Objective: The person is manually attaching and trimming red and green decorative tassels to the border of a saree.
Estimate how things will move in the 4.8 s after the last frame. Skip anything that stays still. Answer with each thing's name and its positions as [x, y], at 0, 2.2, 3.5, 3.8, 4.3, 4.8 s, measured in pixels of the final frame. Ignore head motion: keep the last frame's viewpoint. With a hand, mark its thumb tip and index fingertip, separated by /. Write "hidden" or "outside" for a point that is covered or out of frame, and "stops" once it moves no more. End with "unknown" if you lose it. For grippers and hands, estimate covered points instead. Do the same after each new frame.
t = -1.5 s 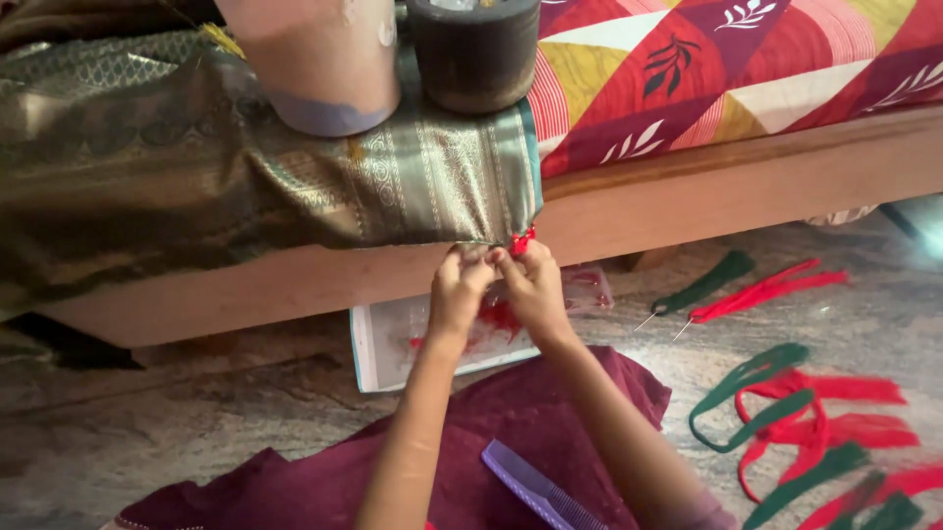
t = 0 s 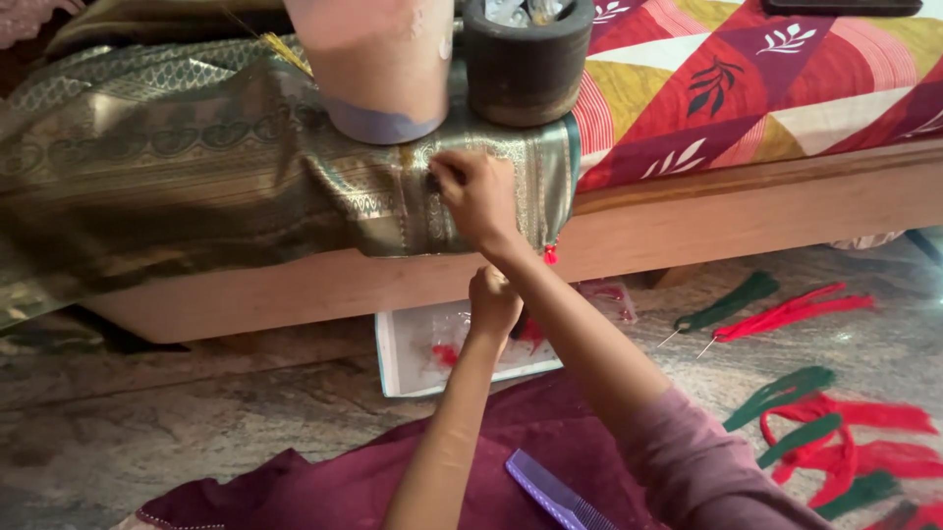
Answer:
gold thread strand: hidden hidden hidden hidden outside [606, 352]
left hand: [527, 267]/[519, 283] [529, 260]/[524, 261] stops
right hand: [433, 163]/[433, 154] outside outside outside [781, 481]/[766, 490] outside

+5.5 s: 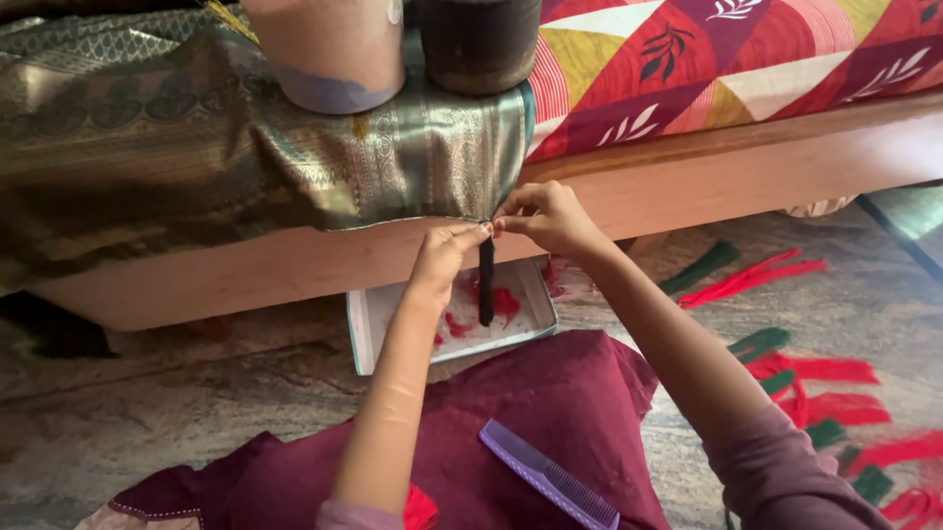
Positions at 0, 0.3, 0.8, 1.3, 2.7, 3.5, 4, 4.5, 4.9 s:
left hand: [485, 230]/[496, 230] [486, 224]/[495, 227] [480, 225]/[480, 227] [484, 228]/[485, 230] [474, 229]/[471, 227] [467, 232]/[464, 229] [473, 235]/[469, 232] stops
right hand: [501, 224]/[501, 217] [499, 224]/[495, 217] [458, 209]/[466, 204] [449, 194]/[439, 189] [482, 211]/[475, 209] [451, 215]/[446, 210] [477, 211]/[471, 205] [497, 235]/[489, 228] [506, 219]/[496, 209]

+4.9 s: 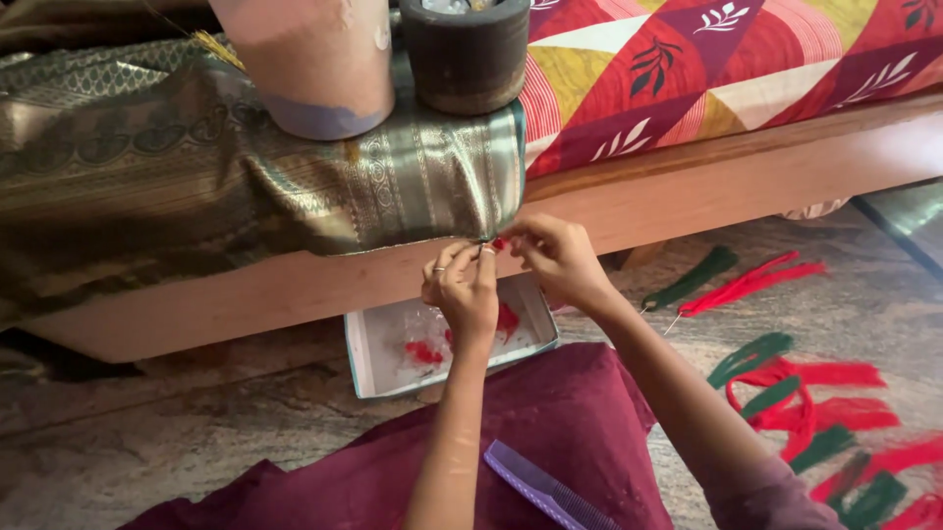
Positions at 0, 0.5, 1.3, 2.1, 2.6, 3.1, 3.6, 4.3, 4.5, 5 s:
left hand: [486, 250]/[482, 249] [488, 249]/[485, 252] [498, 254]/[470, 256] [487, 241]/[487, 234] [478, 233]/[477, 233] [464, 230]/[463, 234] [487, 235]/[490, 231] [483, 232]/[474, 230] [476, 230]/[476, 226] [485, 229]/[484, 227]
right hand: [517, 239]/[506, 229] [504, 253]/[500, 245] [496, 232]/[491, 237] [502, 233]/[501, 232] [494, 240]/[490, 231] [504, 238]/[504, 236] [504, 233]/[503, 235] [495, 228]/[489, 222] [510, 227]/[509, 217] [500, 237]/[500, 235]

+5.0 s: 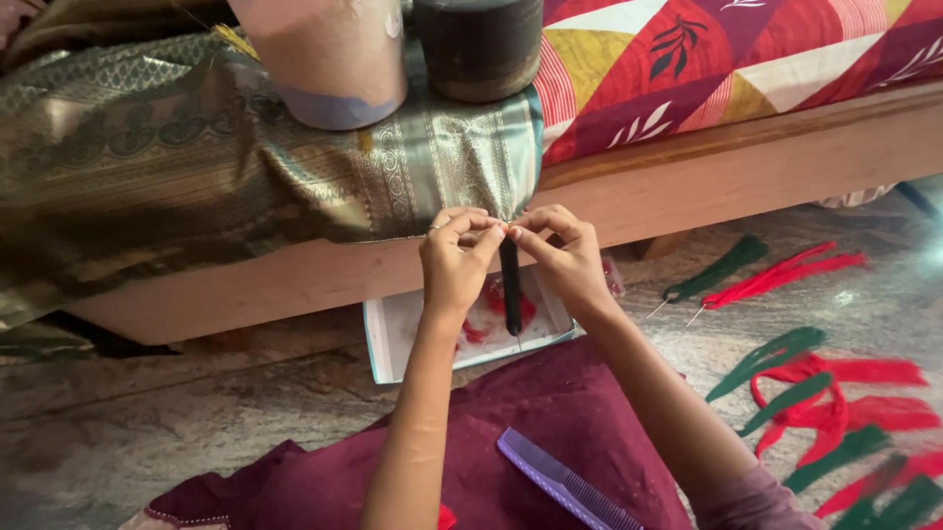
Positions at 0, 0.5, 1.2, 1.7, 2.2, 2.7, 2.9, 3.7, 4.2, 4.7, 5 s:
gold thread strand: [505, 225] [507, 221] [511, 218] [496, 230] [486, 236] [482, 230] [481, 230] [469, 235] [469, 238] [469, 242] [469, 246]
black-handled scissors: hidden hidden hidden hidden hidden hidden outside [593, 363] [571, 319] stops
left hand: [498, 226]/[496, 224] [486, 222]/[484, 226] [504, 209]/[508, 243] [461, 220]/[487, 233] [488, 247]/[490, 248] [474, 235]/[480, 237] [467, 234]/[471, 232] [460, 244]/[461, 243] [460, 248]/[461, 251] stops
right hand: [513, 233]/[512, 232] [539, 224]/[539, 221] [531, 216]/[531, 215] [516, 229]/[521, 227] [505, 264]/[509, 258] outside outside [630, 423]/[637, 431] [597, 345]/[616, 363] [585, 352]/[596, 362] [585, 357]/[595, 364]

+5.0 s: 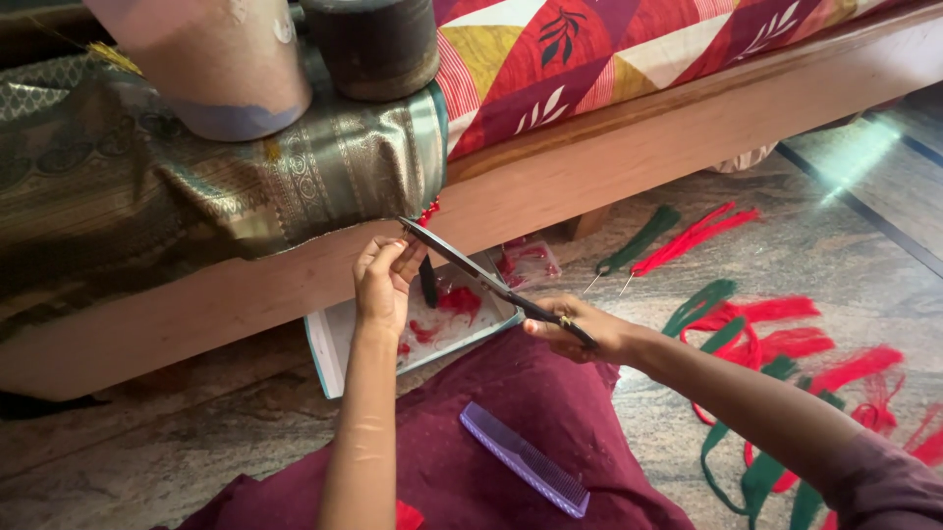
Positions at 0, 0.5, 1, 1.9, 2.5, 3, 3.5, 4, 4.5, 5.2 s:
dark green thread bundle with needle: [427, 280] [427, 280] [423, 273] [420, 279] [413, 280] [416, 288] [411, 281] [414, 293] [421, 283] [396, 278]
black-handled scissors: [505, 291] [519, 301] [536, 297] [529, 234] [507, 221] [503, 221] [503, 226] [505, 227] [506, 230] hidden
left hand: [397, 243]/[396, 245] [388, 254]/[383, 253] [418, 241]/[418, 232] [417, 236]/[431, 239] [417, 240]/[433, 239] [418, 241]/[433, 241] [419, 242]/[435, 241] [420, 242]/[436, 245] [422, 242]/[435, 247] [405, 250]/[423, 251]
right hand: [527, 327]/[538, 333] [548, 336]/[573, 348] [572, 344]/[593, 353] [580, 281]/[608, 254] [562, 254]/[570, 224] [553, 253]/[562, 222] [554, 261]/[563, 229] [563, 262]/[575, 233] [567, 265]/[570, 240] [592, 508]/[582, 510]

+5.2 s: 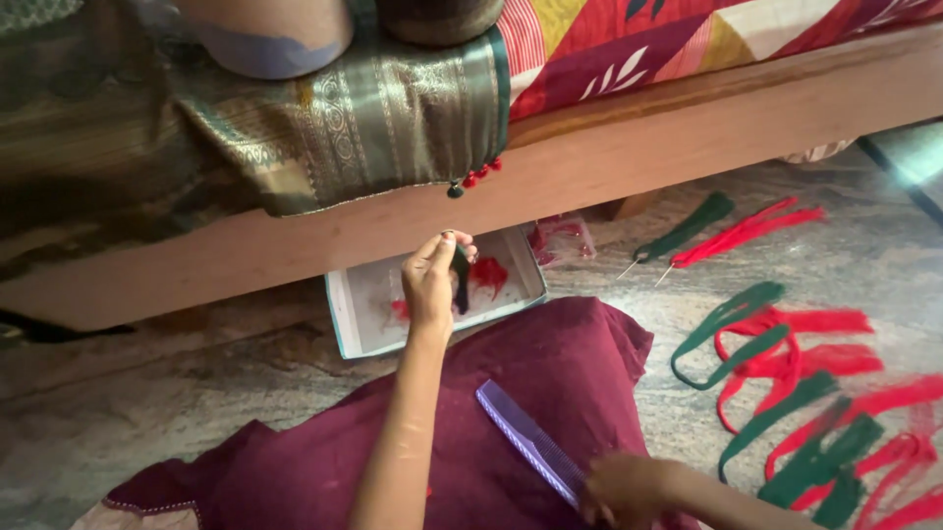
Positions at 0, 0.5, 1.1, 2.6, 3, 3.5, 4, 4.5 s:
dark green thread bundle with needle: [461, 280] [471, 314] [538, 377] stops
left hand: [448, 235]/[466, 239] [405, 252]/[421, 251] [406, 252]/[393, 268] [467, 210]/[467, 200] [437, 203]/[447, 202] [442, 205]/[456, 207] [450, 205]/[469, 205] [459, 216]/[474, 211]
right hand: [611, 523]/[600, 522] [531, 362]/[528, 362] [590, 369]/[601, 332] [500, 197]/[496, 179] [504, 190]/[497, 194] [513, 184]/[505, 189] [494, 200]/[487, 200] [517, 293]/[511, 293]

